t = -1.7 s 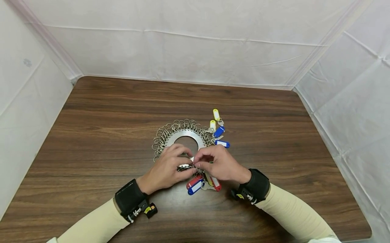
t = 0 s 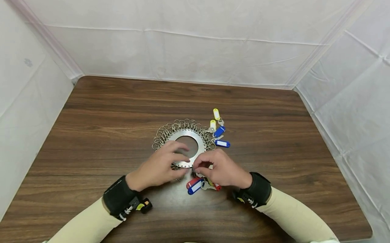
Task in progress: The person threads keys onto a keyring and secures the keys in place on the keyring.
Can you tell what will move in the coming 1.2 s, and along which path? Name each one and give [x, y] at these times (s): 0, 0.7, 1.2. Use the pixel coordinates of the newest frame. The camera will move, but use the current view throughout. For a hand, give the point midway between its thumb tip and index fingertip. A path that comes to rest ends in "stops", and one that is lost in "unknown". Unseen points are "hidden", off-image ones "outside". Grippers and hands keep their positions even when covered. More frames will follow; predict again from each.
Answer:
key with black tag: [208, 182] [204, 195] [203, 196]
left hand: [184, 169] [170, 182] [174, 175]
right hand: [190, 172] [193, 181] [217, 119]

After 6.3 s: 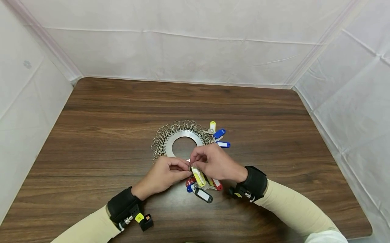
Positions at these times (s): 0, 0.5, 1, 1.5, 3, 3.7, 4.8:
key with yellow tag: [199, 177] [199, 176] [200, 176] [200, 176] [199, 176] [197, 177] [196, 186]
right hand: [188, 165] [188, 165] [187, 165] [187, 165] [187, 166] [187, 166] [185, 173]

